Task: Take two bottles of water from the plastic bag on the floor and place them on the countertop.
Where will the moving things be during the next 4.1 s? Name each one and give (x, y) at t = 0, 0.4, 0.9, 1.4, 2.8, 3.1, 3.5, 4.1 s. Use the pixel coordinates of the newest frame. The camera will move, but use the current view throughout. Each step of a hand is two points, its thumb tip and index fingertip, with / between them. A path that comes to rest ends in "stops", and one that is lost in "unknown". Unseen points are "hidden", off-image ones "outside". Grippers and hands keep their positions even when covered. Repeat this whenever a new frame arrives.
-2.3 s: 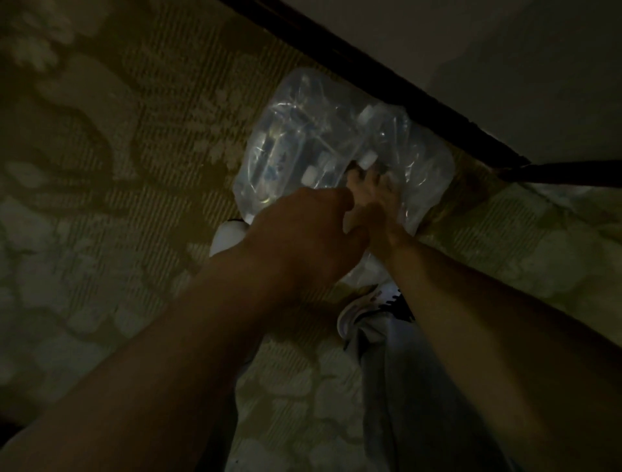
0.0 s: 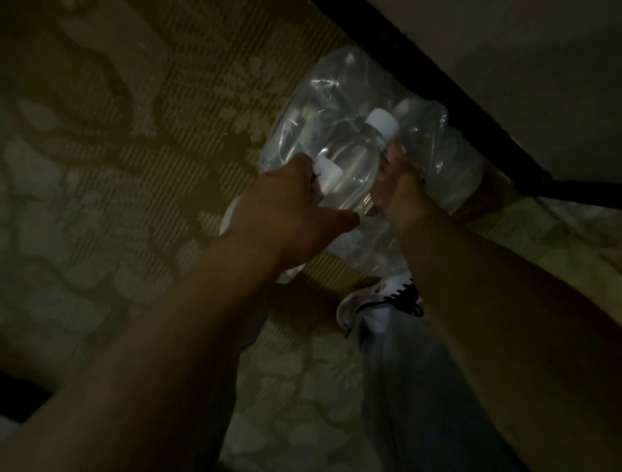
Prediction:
clear water bottle with white cap: (328, 187) (342, 191) (310, 199) hidden hidden hidden hidden hidden
clear water bottle with white cap: hidden (383, 177) (406, 203) hidden hidden hidden hidden hidden
left hand: (361, 207)/(328, 173) (371, 208)/(336, 176) (359, 228)/(318, 195) unknown
right hand: (372, 153)/(359, 151) (384, 158)/(377, 164) (421, 205)/(427, 197) unknown

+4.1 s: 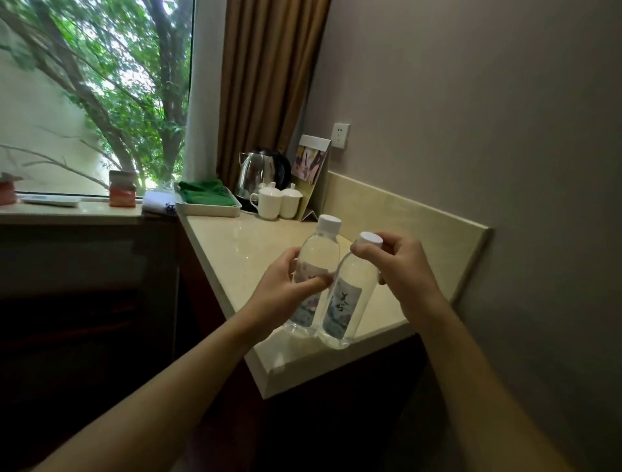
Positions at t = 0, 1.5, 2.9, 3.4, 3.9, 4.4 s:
clear water bottle with white cap: (314, 277) (292, 230) (315, 198) (319, 198) stops
clear water bottle with white cap: (350, 291) (309, 233) (324, 201) (328, 201) stops
left hand: (332, 279)/(319, 250) (301, 258)/(299, 241) (319, 219)/(314, 214) stops
right hand: (352, 242)/(352, 239) (299, 257)/(323, 248) (321, 221)/(336, 223) (327, 222)/(340, 226) stops

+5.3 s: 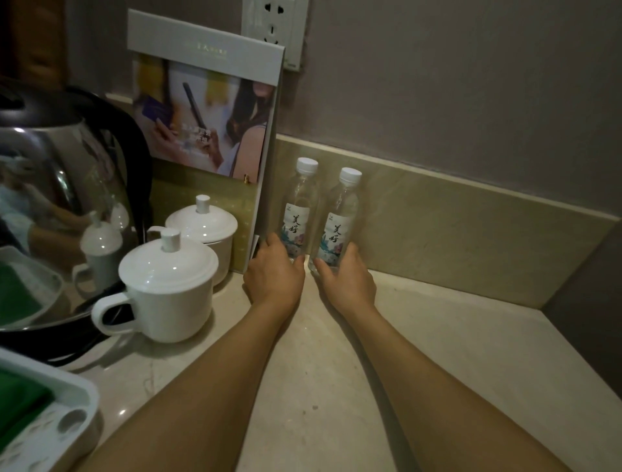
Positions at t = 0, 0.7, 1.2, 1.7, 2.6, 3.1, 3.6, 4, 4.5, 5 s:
clear water bottle with white cap: (297, 214) (298, 216) (299, 214) (327, 231) hidden hidden hidden hidden hidden hidden
clear water bottle with white cap: (338, 222) (338, 224) (339, 224) (368, 239) hidden hidden hidden hidden hidden hidden
left hand: (302, 252)/(277, 241) (304, 258)/(275, 242) (315, 252)/(302, 244) (517, 248)/(503, 259) outside outside outside outside outside outside
right hand: (318, 257)/(340, 253) (317, 256)/(340, 252) (324, 253)/(354, 242) (539, 259)/(537, 254) outside outside outside outside outside outside

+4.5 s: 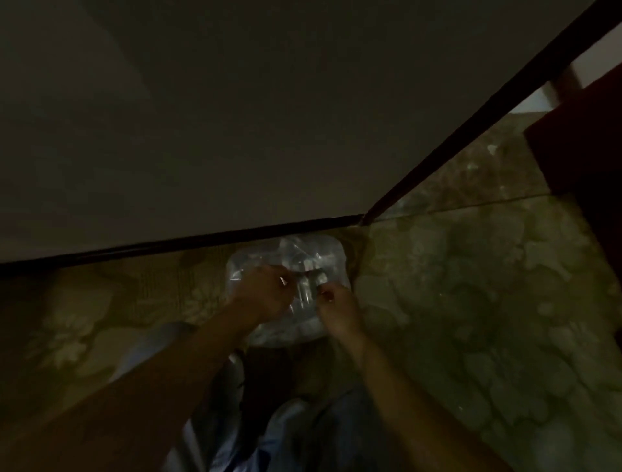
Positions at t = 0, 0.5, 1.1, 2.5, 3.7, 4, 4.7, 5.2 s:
clear water bottle with white cap: hidden hidden hidden (304, 245) (278, 264) (274, 266) (282, 260) (275, 247)
clear water bottle with white cap: hidden hidden hidden hidden hidden hidden (306, 283) (303, 265)
left hand: (295, 276)/(295, 277) (293, 287)/(291, 282) (292, 285)/(292, 275) (318, 254)/(313, 239) (295, 255)/(284, 250) (293, 256)/(283, 256) (299, 251)/(284, 251) (288, 230)/(286, 237)
right hand: (317, 295)/(311, 289) (292, 285)/(297, 267) (293, 274)/(292, 255) (319, 233)/(319, 232) unknown

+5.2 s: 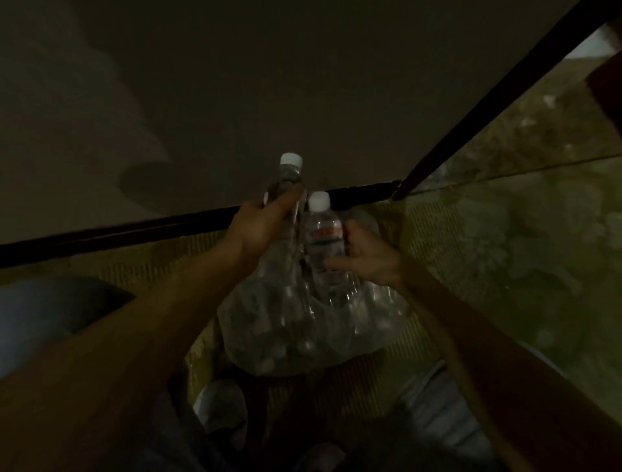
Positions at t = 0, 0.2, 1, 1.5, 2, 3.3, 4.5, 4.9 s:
clear water bottle with white cap: (327, 248) (336, 221) hidden hidden hidden hidden hidden hidden
left hand: (302, 186)/(299, 203) (304, 174)/(303, 192) unknown
right hand: (316, 264)/(323, 236) (334, 236)/(340, 201) unknown

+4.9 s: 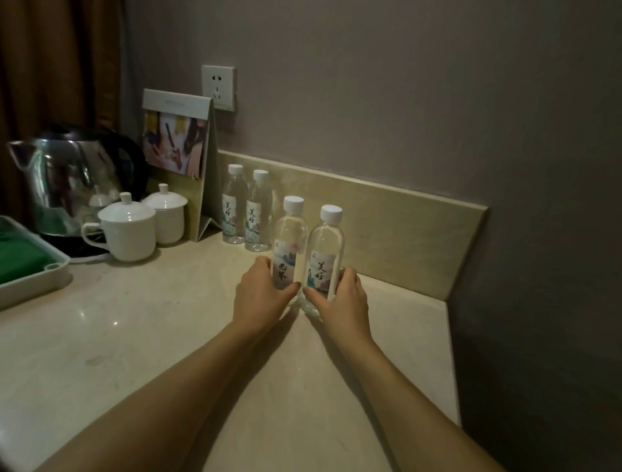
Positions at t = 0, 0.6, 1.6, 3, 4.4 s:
clear water bottle with white cap: (287, 250) (285, 228) (288, 220) stops
clear water bottle with white cap: (323, 261) (312, 235) (317, 228) stops
left hand: (302, 284)/(280, 268) (294, 256)/(274, 246) (287, 247)/(276, 248) (285, 246)/(272, 246) (284, 246)/(271, 243)
right hand: (303, 286)/(330, 276) (296, 257)/(319, 254) (298, 249)/(321, 252) stops

